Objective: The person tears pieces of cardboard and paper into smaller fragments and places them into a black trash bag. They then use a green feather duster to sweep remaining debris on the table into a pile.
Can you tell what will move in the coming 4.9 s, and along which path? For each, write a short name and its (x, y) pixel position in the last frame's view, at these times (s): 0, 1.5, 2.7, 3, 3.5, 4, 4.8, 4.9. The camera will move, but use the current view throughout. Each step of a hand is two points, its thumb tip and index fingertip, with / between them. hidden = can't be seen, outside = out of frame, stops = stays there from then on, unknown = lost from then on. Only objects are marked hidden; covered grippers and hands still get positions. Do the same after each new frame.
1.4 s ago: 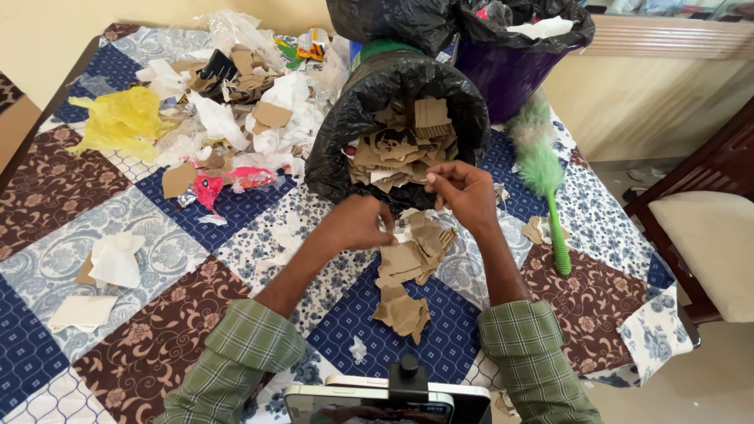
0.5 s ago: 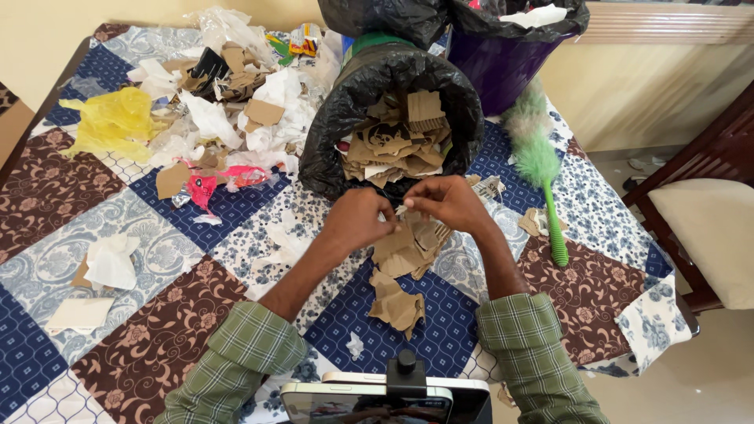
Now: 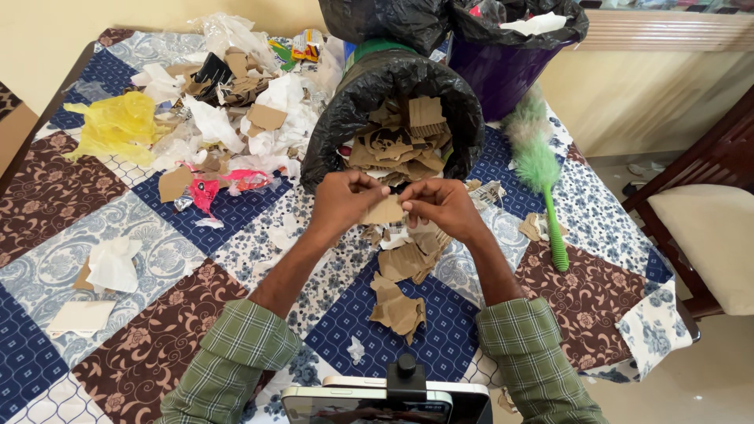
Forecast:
small flat brown cardboard piece: (384, 211) (412, 142) stops
square corrugated cardboard piece: (401, 260) (415, 258) (382, 220) (382, 163) (384, 130) stops
left hand: (385, 191)/(378, 189) (409, 284)/(388, 251) (379, 190)/(373, 183) (339, 144)/(332, 145) (346, 153)/(335, 146) (368, 178)/(362, 168) (387, 219)/(383, 163) (387, 218)/(384, 165)
right hand: (405, 206)/(400, 199) (426, 245)/(434, 213) (410, 219)/(406, 213) (414, 196)/(411, 171) (387, 195)/(400, 148) (388, 201)/(389, 163) (392, 194)/(390, 171) (395, 193)/(394, 167)

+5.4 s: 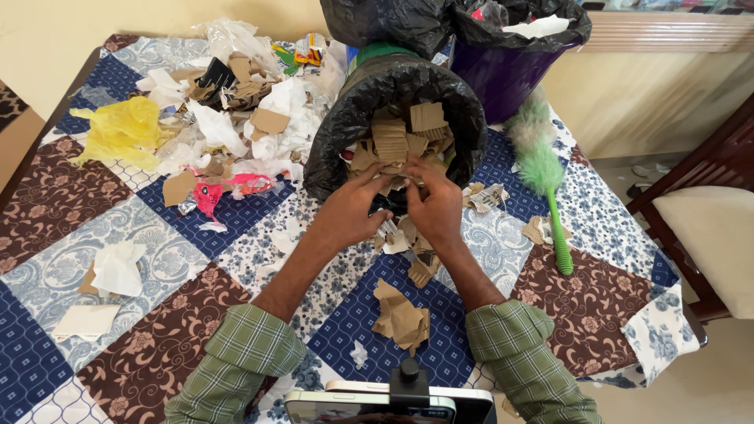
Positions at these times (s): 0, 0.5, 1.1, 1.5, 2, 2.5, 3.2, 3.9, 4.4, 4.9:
small torn brown cardboard scrap: hidden hidden hidden (413, 223) (413, 223) (414, 221) (412, 215) (393, 175) hidden hidden
left hand: (390, 218)/(389, 177) (387, 205)/(386, 198) (394, 225)/(393, 219) (393, 230)/(389, 223) (386, 235)/(385, 224) (394, 233)/(389, 223) (395, 223)/(390, 205) (365, 160)/(366, 155) (359, 163)/(358, 153) (376, 171)/(360, 144)
right hand: (409, 179)/(407, 170) (407, 174)/(407, 172) (405, 184)/(399, 174) (407, 183)/(400, 171) (425, 190)/(425, 191) (426, 222)/(436, 208) (412, 228)/(430, 222) (411, 192)/(411, 180) (419, 193)/(417, 185) (421, 195)/(418, 188)

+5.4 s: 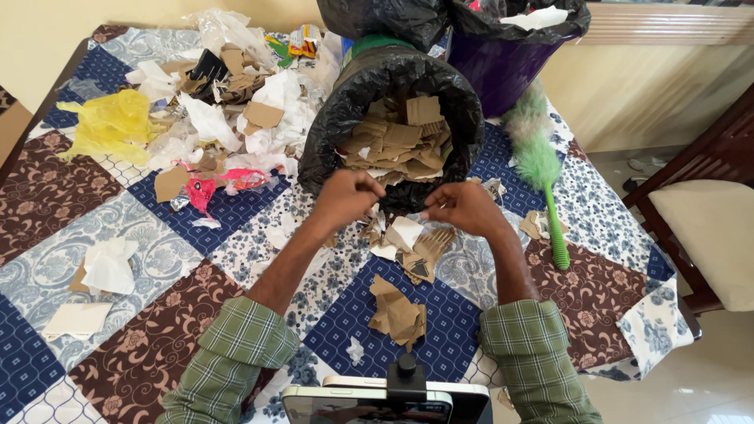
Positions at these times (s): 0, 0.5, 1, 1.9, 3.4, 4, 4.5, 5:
long corrugated cardboard strip: (428, 251) (427, 252) (426, 251) (415, 135) (424, 118) (426, 112) stops
smooth brown cardboard strip: hidden hidden hidden (413, 241) (413, 241) (418, 247) (430, 231) (435, 216)
left hand: (370, 201)/(378, 196) (394, 256)/(407, 237) (396, 256)/(395, 243) (402, 211)/(402, 197) (399, 216)/(398, 204) (390, 234)/(391, 217) (396, 240)/(395, 221) (394, 226)/(389, 224)
right hand: (424, 217)/(431, 208) (443, 264)/(436, 232) (447, 259)/(450, 243) (434, 166)/(434, 152) (428, 152)/(438, 123) (404, 252)/(417, 219) (417, 241)/(429, 219) (421, 216)/(424, 208)

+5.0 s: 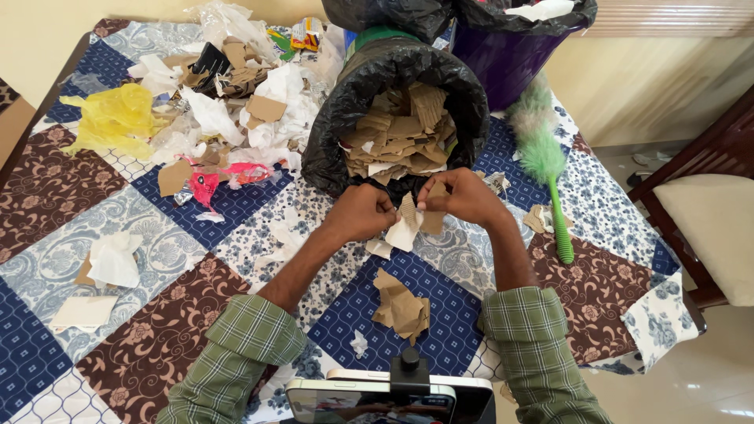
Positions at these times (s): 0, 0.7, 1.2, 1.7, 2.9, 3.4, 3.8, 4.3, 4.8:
smooth brown cardboard strip: (435, 208) (426, 173) (417, 112) (409, 127) hidden hidden hidden hidden hidden
white-faced square cardboard piece: (403, 227) (407, 240) (407, 240) (396, 195) (400, 133) (405, 129) stops
tiny crumpled cardboard scrap: hidden hidden hidden (370, 225) (370, 225) (370, 225) (370, 225) (374, 221) (361, 200)
left hand: (394, 220)/(388, 217) (395, 233)/(391, 230) (397, 232)/(393, 229) (381, 190)/(376, 191) (356, 157)/(364, 156) (360, 156)/(367, 157) (367, 173)/(365, 181) (370, 246)/(357, 213) (349, 205)/(353, 199)
right hand: (421, 209)/(424, 201) (428, 173)/(433, 158) (426, 118)/(428, 100) (448, 134)/(439, 127) (410, 161)/(406, 145) (419, 156)/(421, 129) (419, 152)/(422, 142) (390, 229)/(371, 198) (388, 220)/(369, 197)

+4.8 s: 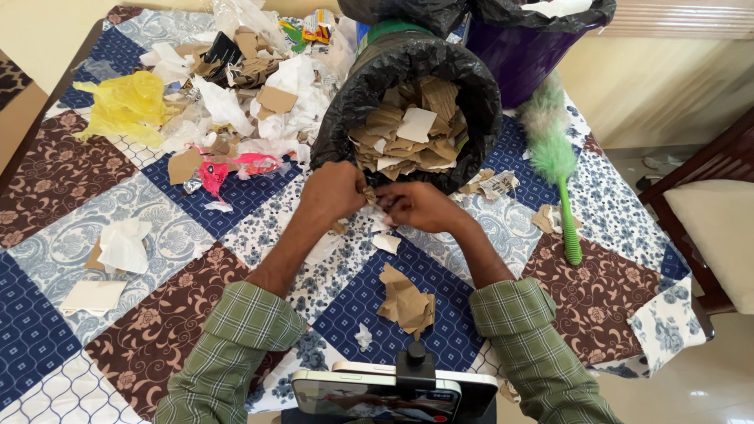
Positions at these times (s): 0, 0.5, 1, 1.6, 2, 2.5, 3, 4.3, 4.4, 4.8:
tiny crumpled cardboard scrap: (370, 194) (382, 183) (396, 170) hidden hidden hidden hidden hidden hidden hidden
large crumpled brown cardboard piece: (406, 300) (406, 300) (406, 300) (406, 300) (401, 283) (391, 237) (372, 250) (429, 110) stops
left hand: (357, 200)/(361, 193) (372, 188)/(373, 178) (391, 174)/(383, 170) (395, 258)/(403, 231) (421, 347)/(460, 324) (417, 241)/(430, 235) (362, 251)/(364, 230) (395, 193)/(392, 178) (404, 227)/(404, 214) (408, 282)/(416, 266)
right hand: (395, 215)/(377, 192) (392, 194)/(388, 172) (408, 165)/(408, 165) (441, 136)/(440, 120) (441, 147)/(435, 139) (427, 158)/(422, 152) (407, 244)/(413, 241) (450, 137)/(465, 113) (455, 136)/(467, 113) (465, 132)/(469, 117)

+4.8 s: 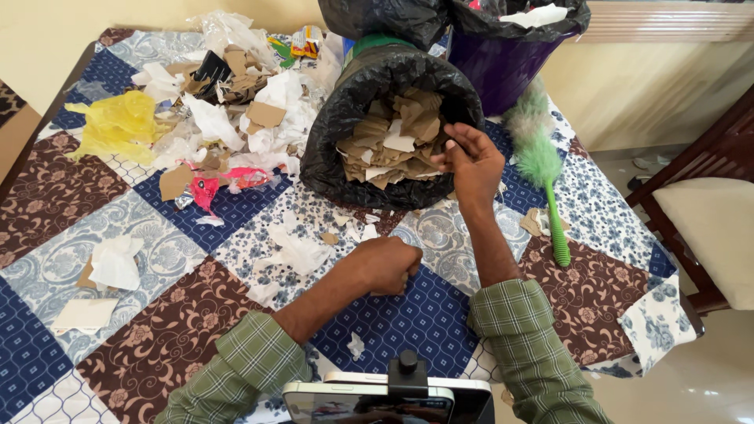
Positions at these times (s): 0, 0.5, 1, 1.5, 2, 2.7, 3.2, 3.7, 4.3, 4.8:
small folded cardboard scrap: (404, 281) (379, 188) (375, 187) (378, 183) hidden hidden hidden hidden hidden hidden
small white card scrap: (376, 252) (376, 252) (376, 252) (376, 252) (376, 252) (369, 251) (362, 218) (357, 219) (386, 204) (391, 206)
left hand: (400, 290)/(408, 274) (383, 186)/(378, 159) (377, 178)/(376, 170) (370, 171)/(367, 163) (335, 150)/(335, 145) (334, 233)/(342, 203) (345, 225)/(351, 216) (330, 213)/(345, 208) (361, 230)/(376, 217) (312, 218)/(313, 210)
right hand: (452, 141)/(455, 126) (398, 179)/(393, 163) (389, 183)/(388, 170) (391, 179)/(390, 168) (409, 163)/(407, 148) (380, 268)/(370, 206) (365, 232)/(367, 208) (372, 219)/(372, 209) (399, 206)/(400, 206) (403, 206)/(407, 208)

